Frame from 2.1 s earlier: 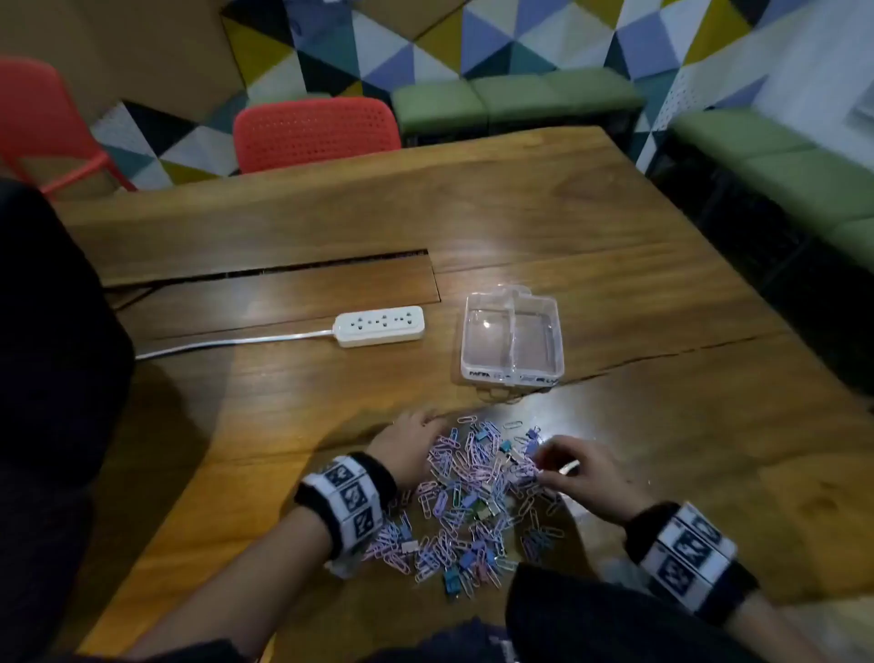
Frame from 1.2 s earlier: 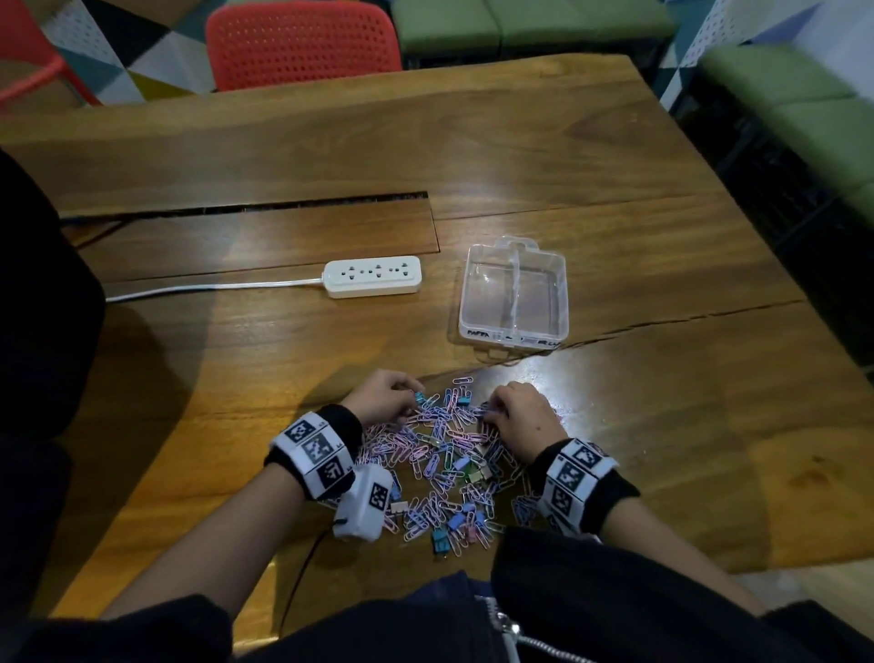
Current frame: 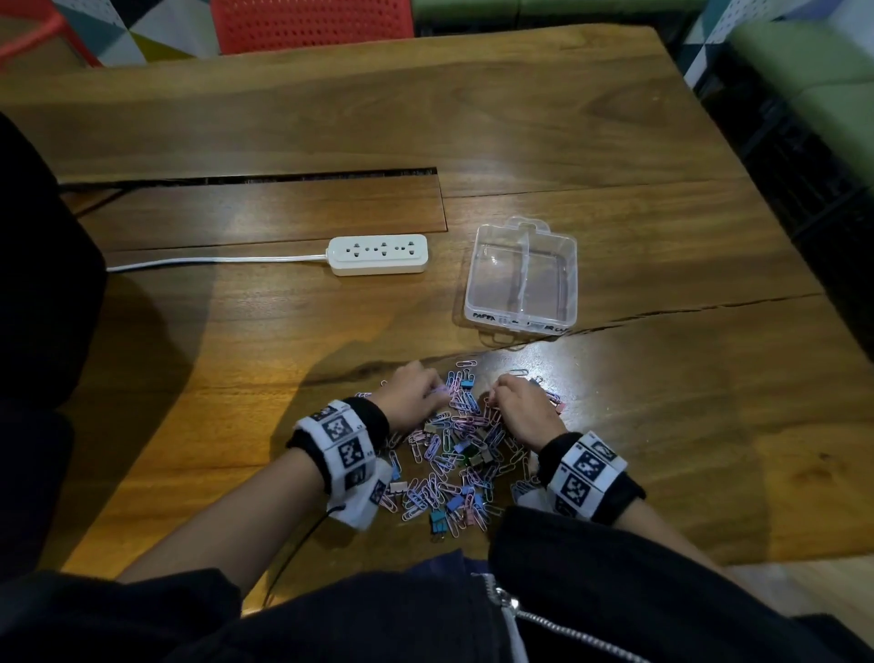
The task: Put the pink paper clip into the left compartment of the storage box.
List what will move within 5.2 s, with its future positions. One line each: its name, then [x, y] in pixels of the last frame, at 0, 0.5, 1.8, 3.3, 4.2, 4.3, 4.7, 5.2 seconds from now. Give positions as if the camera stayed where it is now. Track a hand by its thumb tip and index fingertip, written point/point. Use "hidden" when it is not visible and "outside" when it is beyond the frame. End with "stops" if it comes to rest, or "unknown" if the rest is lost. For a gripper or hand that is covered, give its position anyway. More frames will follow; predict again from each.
bunch of pastel paper clips: hidden hidden hidden [385, 412] [377, 390] [377, 389] [377, 407] hidden
left hand: [453, 390]/[442, 397] [447, 373]/[433, 389] [422, 416]/[412, 386] [405, 437]/[381, 393] [378, 395]/[384, 401] [378, 402]/[385, 399] [390, 388]/[399, 400] [391, 447]/[354, 416]
right hand: [495, 386]/[489, 401] [465, 417]/[472, 418] [455, 414]/[470, 405] [436, 417]/[442, 416] [403, 404]/[415, 405] [387, 432]/[412, 406] [417, 423]/[412, 407] [452, 402]/[460, 406]

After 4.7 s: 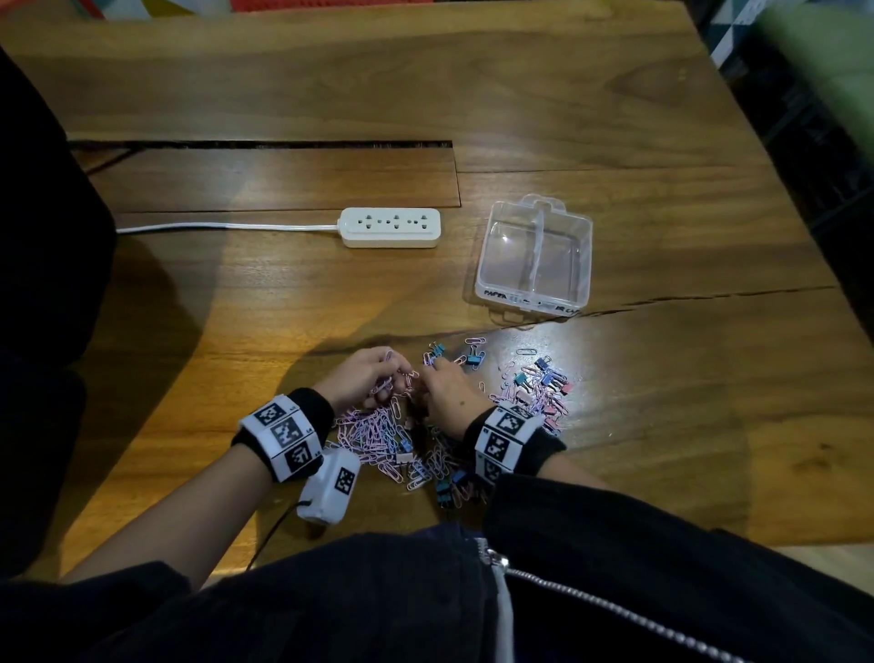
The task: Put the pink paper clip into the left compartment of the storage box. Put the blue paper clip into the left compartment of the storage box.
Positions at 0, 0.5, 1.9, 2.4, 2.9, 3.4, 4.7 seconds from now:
bunch of pastel paper clips: [386, 379] hidden hidden hidden hidden [517, 260] [510, 261]
small bunch of pink paper clips: hidden hidden hidden [466, 347] [532, 255] [517, 265] hidden
left hand: [400, 361]/[409, 373] [398, 419]/[362, 387] [389, 384]/[354, 404] [394, 412]/[376, 426] [487, 252]/[486, 262] [533, 236]/[528, 242] [503, 384]/[517, 383]
right hand: [425, 397]/[420, 381] [461, 378]/[470, 381] [398, 393]/[401, 368] [458, 355]/[465, 364] [524, 228]/[518, 237] [555, 283]/[544, 282] [585, 359]/[579, 344]

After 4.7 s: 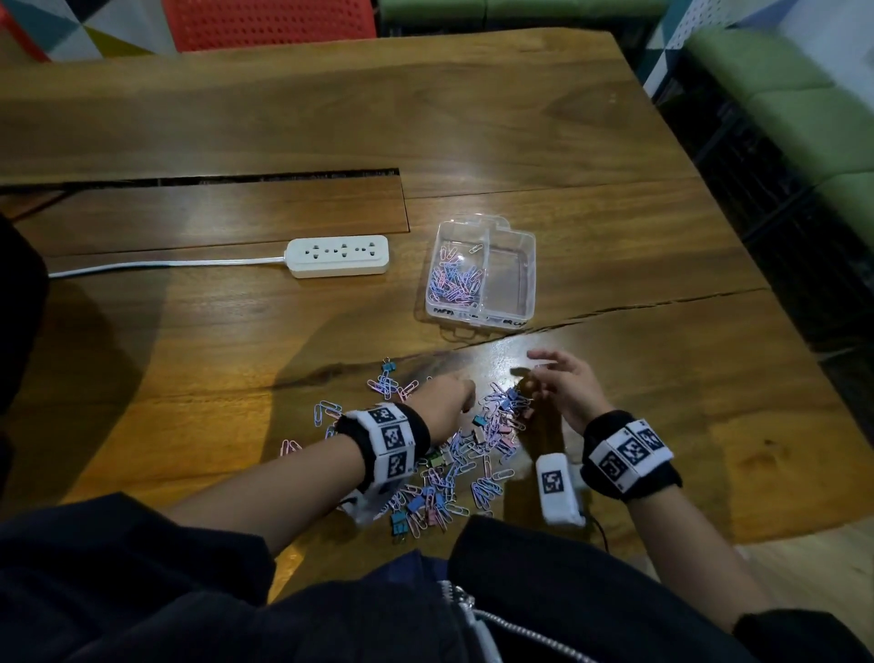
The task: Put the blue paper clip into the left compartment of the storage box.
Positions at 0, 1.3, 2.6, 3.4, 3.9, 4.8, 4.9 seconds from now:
bunch of blue and pink paper clips: hidden hidden hidden hidden [453, 386] [444, 406] [443, 408]
small bunch of pink and blue paper clips: hidden [527, 411] hidden [523, 432] [533, 436] [551, 443] [545, 441]
left hand: [457, 406]/[471, 404] [458, 406]/[444, 408] [464, 396]/[453, 402] [502, 387]/[498, 379] [468, 372]/[473, 369] [493, 424]/[479, 438] [479, 406]/[465, 416]
right hand: [535, 375]/[527, 361] [530, 400]/[516, 397] [491, 433]/[496, 431] [493, 432]/[511, 440] [485, 440]/[479, 431] [524, 442]/[535, 439] [520, 442]/[527, 436]

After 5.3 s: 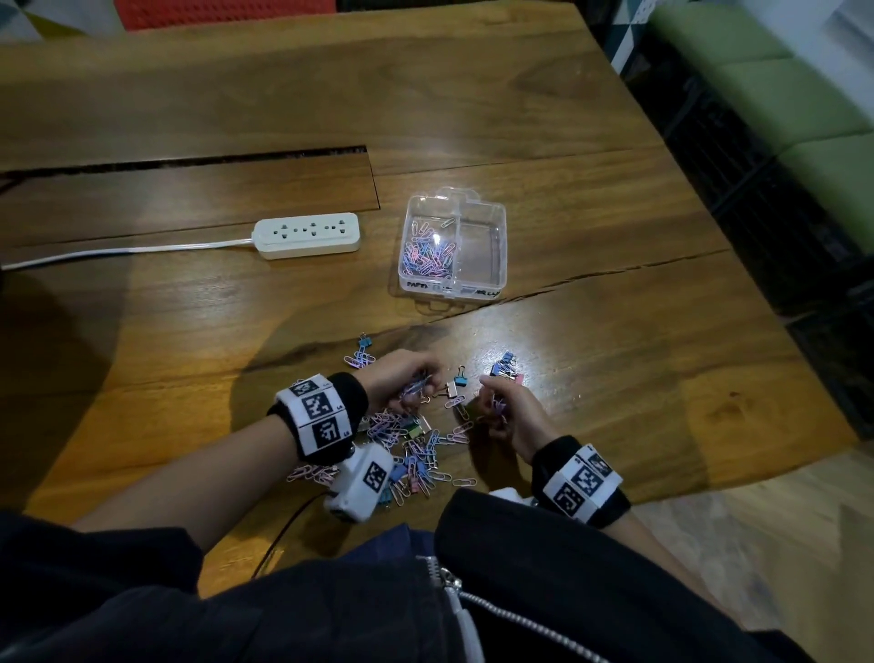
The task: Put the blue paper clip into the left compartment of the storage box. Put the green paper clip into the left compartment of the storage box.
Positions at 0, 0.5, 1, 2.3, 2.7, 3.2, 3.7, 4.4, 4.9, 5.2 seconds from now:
bunch of blue and pink paper clips: [415, 387] [397, 383] [379, 379] [351, 374] [373, 331] [398, 282] [421, 237] [429, 255] stops
small bunch of pink and blue paper clips: [498, 406] hidden hidden hidden hidden [462, 287] [433, 255] hidden hidden hidden
left hand: [442, 361]/[438, 382] [446, 438]/[437, 415] [391, 366]/[393, 374] [367, 358]/[365, 363] [388, 357]/[375, 383] [387, 386]/[364, 401] [427, 211]/[436, 234] [412, 369]/[429, 345] [408, 391]/[413, 379] [398, 388]/[405, 381]
right hand: [480, 379]/[484, 397] [465, 412]/[461, 407] [441, 420]/[449, 412] [401, 393]/[414, 379] [427, 374]/[431, 385] [450, 278]/[452, 279] [441, 233]/[432, 232] [501, 389]/[514, 375] [486, 407]/[503, 374] [487, 379]/[493, 372]

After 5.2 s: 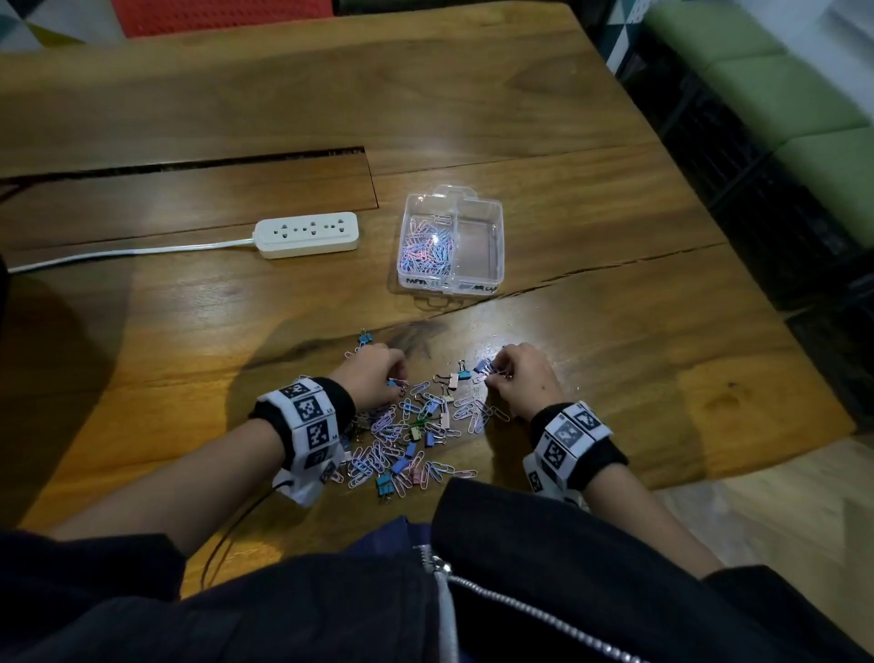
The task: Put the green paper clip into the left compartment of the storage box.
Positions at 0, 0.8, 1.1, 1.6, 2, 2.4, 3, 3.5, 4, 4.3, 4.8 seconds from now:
left hand: [399, 383]/[405, 375] [403, 362]/[414, 352] [407, 356]/[410, 353] [399, 352]/[394, 367] [404, 393]/[397, 388] [408, 369]/[405, 363] [427, 381]/[405, 384] [421, 372]/[411, 371] [434, 368]/[418, 365] [444, 386]/[437, 380] [436, 368]/[441, 373]
right hand: [486, 373]/[493, 366] [519, 361]/[513, 347] [549, 361]/[539, 359] [504, 361]/[528, 370] [501, 393]/[513, 389] [511, 367]/[514, 360] [473, 376]/[472, 373] [470, 376]/[473, 374] [522, 380]/[508, 382] [486, 414]/[503, 414] [500, 401]/[506, 407]

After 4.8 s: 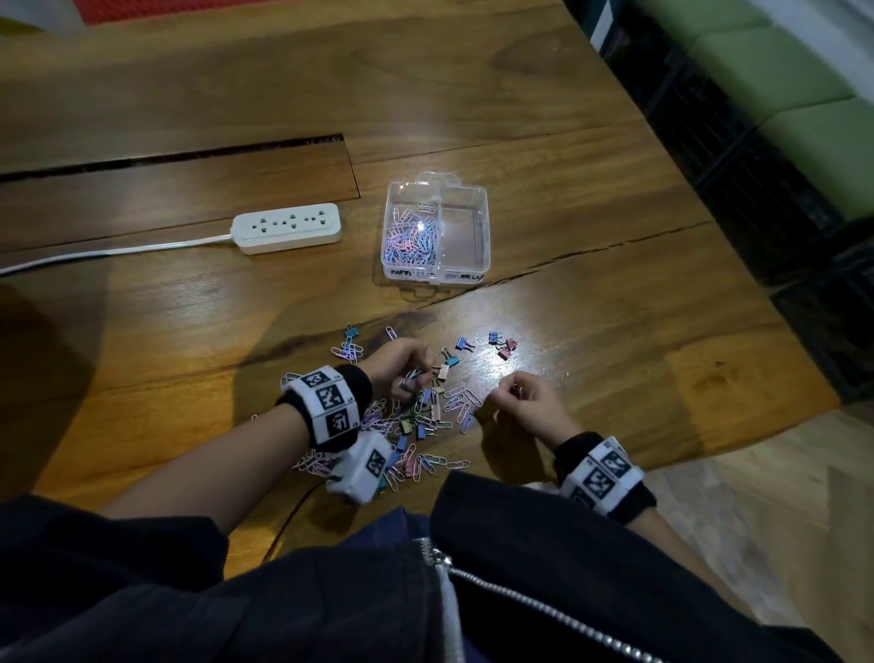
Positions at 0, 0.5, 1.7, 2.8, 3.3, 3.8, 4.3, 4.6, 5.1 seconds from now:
small bunch of pink and purple paper clips: hidden hidden hidden [570, 369] [541, 375] [512, 381] [484, 388] [478, 405] hidden
left hand: [424, 360]/[429, 365] [463, 393]/[452, 383] [455, 389]/[442, 390] [439, 402]/[449, 384] [452, 386]/[439, 387] [382, 380]/[375, 365] [427, 416]/[402, 383] [416, 395]/[406, 389] [419, 360]/[418, 361]
right hand: [490, 391]/[496, 396] [478, 395]/[494, 402] [479, 377]/[497, 390] [558, 345]/[561, 357] [445, 472]/[447, 432] [438, 424]/[441, 417] [456, 400]/[458, 390] [466, 385]/[453, 388] [434, 410]/[438, 403]

